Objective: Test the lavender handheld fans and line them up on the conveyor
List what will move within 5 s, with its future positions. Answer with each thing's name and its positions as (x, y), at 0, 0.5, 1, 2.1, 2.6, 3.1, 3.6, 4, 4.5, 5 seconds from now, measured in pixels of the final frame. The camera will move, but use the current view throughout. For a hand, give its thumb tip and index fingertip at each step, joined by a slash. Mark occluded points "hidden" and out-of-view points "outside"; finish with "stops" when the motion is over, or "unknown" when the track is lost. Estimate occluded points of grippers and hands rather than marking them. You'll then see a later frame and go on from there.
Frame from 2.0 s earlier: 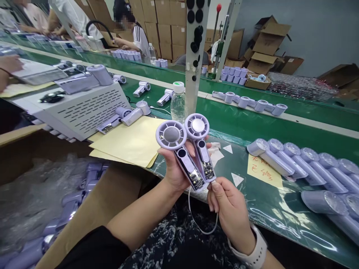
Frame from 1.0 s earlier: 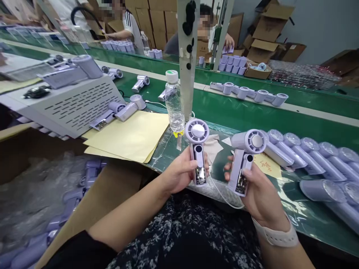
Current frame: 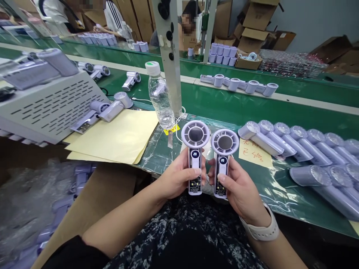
lavender handheld fan: (195, 154) (195, 158) (193, 154) (128, 170) (178, 170) (175, 160) (191, 151) (203, 160) (205, 162) (211, 162)
lavender handheld fan: (223, 160) (224, 160) (228, 159) (149, 173) (195, 179) (192, 166) (216, 145) (231, 168) (239, 169) (240, 166)
small whitish wiping cloth: hidden hidden hidden (205, 140) (193, 151) (189, 131) (192, 123) stops
left hand: (205, 172)/(203, 156) (202, 168)/(201, 163) (200, 164)/(201, 153) (116, 154)/(140, 175) (173, 150)/(184, 179) (168, 145)/(181, 171) (186, 157)/(199, 152) (199, 158)/(210, 147) (214, 169)/(210, 153) (211, 162)/(213, 150)
right hand: (216, 172)/(214, 157) (220, 164)/(214, 161) (223, 163)/(217, 159) (216, 131)/(215, 135) (181, 159)/(174, 141) (185, 120)/(184, 132) (213, 159)/(206, 143) (235, 177)/(229, 161) (245, 159)/(232, 166) (246, 158)/(235, 148)

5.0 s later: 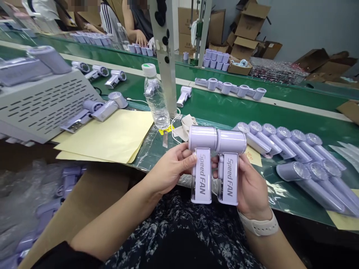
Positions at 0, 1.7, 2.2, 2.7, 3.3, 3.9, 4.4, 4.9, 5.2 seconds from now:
lavender handheld fan: (203, 158) (318, 158) hidden hidden hidden hidden hidden hidden hidden
lavender handheld fan: (230, 162) (332, 175) hidden hidden hidden hidden hidden hidden hidden
lavender handheld fan: (111, 105) (111, 105) (112, 103) (131, 114) (168, 136) (164, 132) (156, 140) (154, 141) (164, 150)
lavender handheld fan: (184, 95) (184, 95) (184, 95) (189, 92) (177, 120) (177, 123) (155, 123) (160, 126) (167, 129)
white charging cable: (201, 179) (201, 179) (201, 179) (201, 179) (201, 179) (181, 209) (169, 209) (174, 210) (176, 212)
left hand: (202, 157)/(205, 148) (188, 140)/(187, 118) (120, 106)/(112, 101) unknown
right hand: (234, 155)/(225, 146) (287, 171)/(303, 142) unknown

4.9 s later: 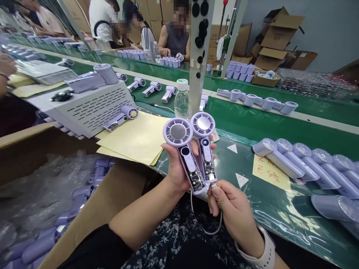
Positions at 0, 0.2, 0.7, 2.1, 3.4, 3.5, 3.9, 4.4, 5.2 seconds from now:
lavender handheld fan: (185, 150) (195, 159) (221, 174) (218, 161) (230, 169) (239, 177) (242, 181) stops
lavender handheld fan: (205, 143) (211, 146) (233, 144) (254, 182) (249, 180) (256, 182) (260, 189) (272, 197) (264, 190)
white charging cable: (198, 223) (199, 226) hidden hidden hidden hidden hidden (221, 196) (221, 196)
left hand: (164, 141)/(197, 158) (169, 156)/(204, 164) (203, 178)/(209, 159) (219, 172)/(216, 161) (218, 163)/(218, 161) (220, 172)/(223, 166) (236, 195)/(229, 171) (223, 172)/(228, 165) (235, 186)/(229, 161)
right hand: (212, 182)/(209, 202) (214, 179)/(212, 201) (231, 183)/(227, 158) (246, 184)/(239, 181) (256, 174)/(236, 172) (260, 177)/(243, 173) (263, 181)/(249, 177) (276, 186)/(262, 188) (268, 186)/(256, 171)

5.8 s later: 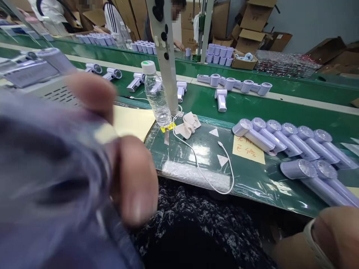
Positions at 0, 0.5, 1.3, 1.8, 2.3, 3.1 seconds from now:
lavender handheld fan: (189, 150) (171, 141) (200, 202) (181, 192) (200, 196) (201, 201)
lavender handheld fan: (244, 161) (256, 157) (201, 158) (170, 159) (187, 161) (192, 165)
small whitish wiping cloth: (188, 126) (188, 126) (188, 126) (184, 128) (189, 155) (204, 141)

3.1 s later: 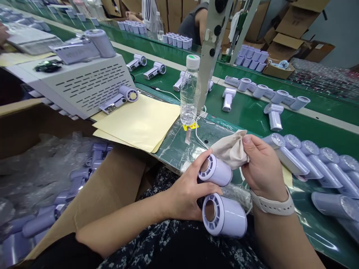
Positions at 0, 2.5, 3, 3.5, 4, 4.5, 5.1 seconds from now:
lavender handheld fan: (121, 99) (120, 98) (113, 123) (96, 127) outside (163, 131) (206, 148)
lavender handheld fan: (274, 117) (288, 118) (266, 128) (240, 139) (240, 139) (239, 139) (235, 140)
lavender handheld fan: (228, 98) (228, 98) (224, 116) (219, 141) (232, 145) (236, 145) (225, 131)
small whitish wiping cloth: (231, 149) (209, 147) stops
yellow sticker sheet: (139, 123) (139, 123) (139, 123) (142, 124) (50, 36) (135, 113) (137, 110)
left hand: (211, 208)/(220, 194) (135, 97)/(116, 96) (126, 128)/(118, 125) (98, 130)/(90, 122) outside (151, 135)/(156, 130) (197, 142)/(215, 137)
right hand: (241, 133)/(238, 143) (276, 120)/(277, 120) unknown

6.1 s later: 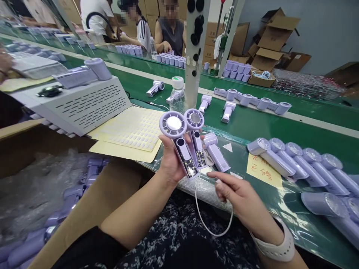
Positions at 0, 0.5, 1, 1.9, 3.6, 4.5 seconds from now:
lavender handheld fan: (179, 140) (182, 144) (178, 146) (166, 142) (116, 169) (130, 178)
lavender handheld fan: (196, 134) (198, 135) (200, 139) (182, 133) (150, 159) (159, 165)
white charging cable: (202, 221) (187, 205) (190, 208) (194, 207) (172, 131) (172, 131)
left hand: (165, 128)/(190, 145) (163, 141)/(192, 149) (158, 139)/(192, 153) (143, 141)/(177, 145) (85, 168)/(138, 173) (103, 185)/(151, 184)
right hand: (216, 182)/(209, 179) (203, 178)/(199, 197) (208, 180)/(208, 200) (225, 190)/(222, 200) (158, 159)/(159, 162) (167, 163)/(169, 164)

